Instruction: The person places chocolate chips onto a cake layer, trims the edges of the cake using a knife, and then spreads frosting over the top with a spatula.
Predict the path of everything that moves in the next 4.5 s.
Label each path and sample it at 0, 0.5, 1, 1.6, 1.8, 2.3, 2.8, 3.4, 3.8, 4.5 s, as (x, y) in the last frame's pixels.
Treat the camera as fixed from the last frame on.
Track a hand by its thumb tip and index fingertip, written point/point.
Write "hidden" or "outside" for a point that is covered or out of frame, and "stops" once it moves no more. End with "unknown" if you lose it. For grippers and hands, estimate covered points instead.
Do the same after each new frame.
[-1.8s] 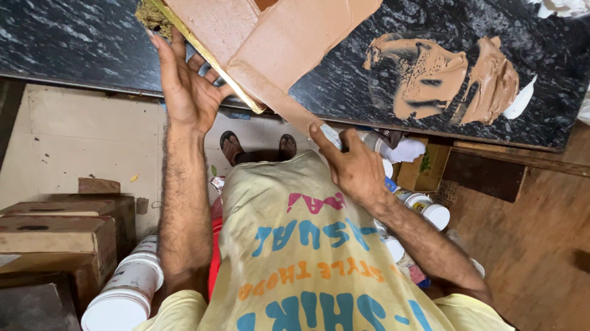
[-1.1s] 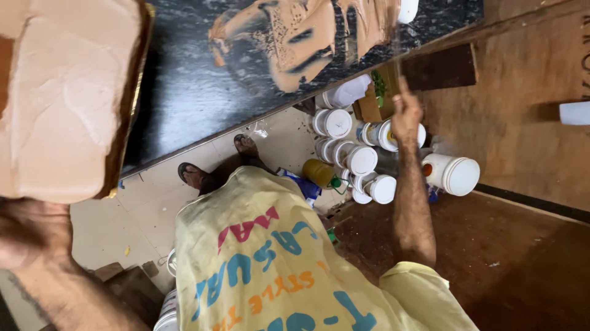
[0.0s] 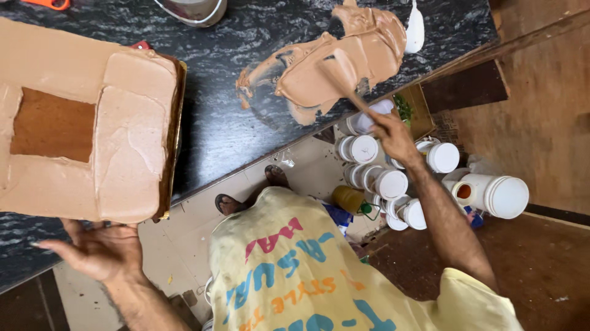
square chocolate-frosted cake on gold board: (74, 124) (83, 123) (100, 124) (113, 137) (108, 144) (88, 152) (110, 128) (114, 141) (95, 146) (93, 155)
blue-handled icing spatula: (360, 103) (302, 137) (312, 125) (323, 121) (295, 90) (136, 102) (172, 116) (186, 134) (217, 121) (200, 170)
left hand: (43, 247)/(59, 191) (73, 237)/(74, 193) (70, 232)/(81, 183) (55, 269)/(55, 225) (66, 267)/(81, 218) (61, 269)/(87, 209) (103, 252)/(134, 193) (60, 261)/(104, 190) (107, 240)/(153, 188) (85, 254)/(128, 186)
right hand: (371, 130)/(366, 113) (316, 148)/(317, 130) (330, 145)/(322, 125) (336, 141)/(332, 123) (312, 120)/(305, 95) (198, 120)/(161, 108) (227, 134)/(202, 129) (241, 158)/(213, 143) (267, 140)/(230, 134) (250, 173)/(216, 170)

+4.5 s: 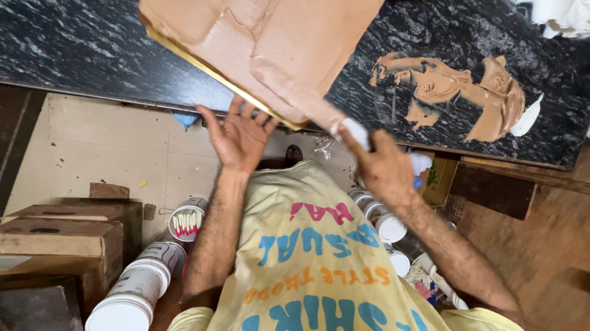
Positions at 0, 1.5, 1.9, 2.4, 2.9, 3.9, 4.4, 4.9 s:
square chocolate-frosted cake on gold board: (263, 41) (280, 45) (278, 35) (278, 31) (272, 36) (276, 39) (273, 33) (285, 25)
blue-handled icing spatula: (327, 117) (309, 92) (403, 63) (282, 105) (387, 72) (382, 73) (392, 86) (465, 164)
left hand: (196, 110)/(248, 86) (192, 111)/(246, 87) (173, 109)/(234, 89) (211, 111)/(262, 93) (158, 100)/(225, 74) (187, 108)/(247, 82) (201, 107)/(246, 86) (183, 103)/(220, 66)
right hand: (361, 147)/(346, 125) (337, 133)/(329, 117) (405, 110)/(412, 82) (318, 140)/(310, 113) (395, 118)/(401, 94) (385, 119)/(389, 94) (393, 145)/(407, 114) (450, 179)/(464, 166)

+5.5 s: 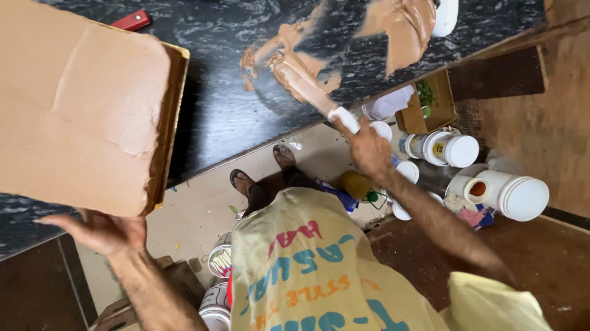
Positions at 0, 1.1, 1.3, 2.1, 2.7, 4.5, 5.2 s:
square chocolate-frosted cake on gold board: (78, 112) (91, 113) (85, 110) (68, 76) (79, 94) (150, 169) (134, 160)
blue-handled icing spatula: (327, 108) (300, 106) (297, 129) (304, 105) (264, 130) (349, 127) (46, 152)
left hand: (48, 224)/(69, 165) (44, 214)/(73, 157) (39, 213)/(67, 157) (25, 207)/(59, 160) (56, 155)/(49, 161) (56, 253)/(62, 216) (105, 177)/(129, 141)
right hand: (358, 131)/(340, 111) (313, 140)/(321, 117) (319, 150)/(315, 131) (321, 135)/(317, 137) (295, 152)/(290, 128) (363, 145)/(354, 129) (30, 152)/(30, 154)

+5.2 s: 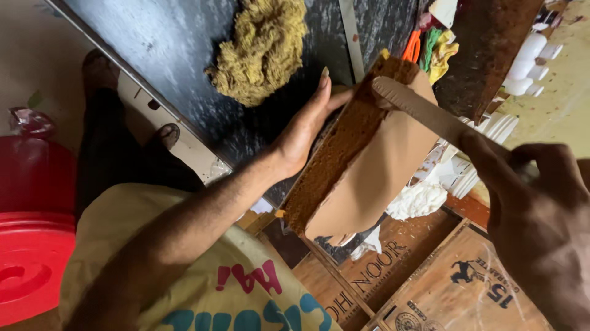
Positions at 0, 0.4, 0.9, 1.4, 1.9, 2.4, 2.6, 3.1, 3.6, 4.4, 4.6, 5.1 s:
square chocolate-frosted cake on gold board: (361, 152) (363, 133) (368, 131) (377, 196) (334, 123) (315, 100) (320, 110) (353, 163) (342, 139) (322, 140) (319, 144) (321, 147)
blue-handled icing spatula: (452, 129) (414, 138) (403, 146) (407, 277) (343, 231) (340, 218) (341, 217) (382, 277) (362, 172) (318, 204) (336, 180) (321, 225)
left hand: (323, 88)/(333, 75) (308, 65)/(355, 83) (314, 72)/(361, 87) (372, 126)/(381, 94) (278, 172)/(263, 134) (214, 129)/(266, 127) (227, 130)/(280, 127) (237, 152)/(277, 149) (244, 150)/(289, 156) (245, 135)/(293, 145) (245, 132)/(295, 142) (235, 103)/(264, 92)
right hand: (491, 171)/(474, 137) (457, 176)/(430, 143) (450, 183)/(448, 151) (410, 323)/(424, 305) (333, 242)/(341, 236) (330, 233)/(338, 228) (333, 235)/(341, 227) (385, 301)/(387, 278) (390, 215)/(368, 180) (345, 227)/(331, 199) (355, 217)/(339, 191) (345, 250)/(332, 224)

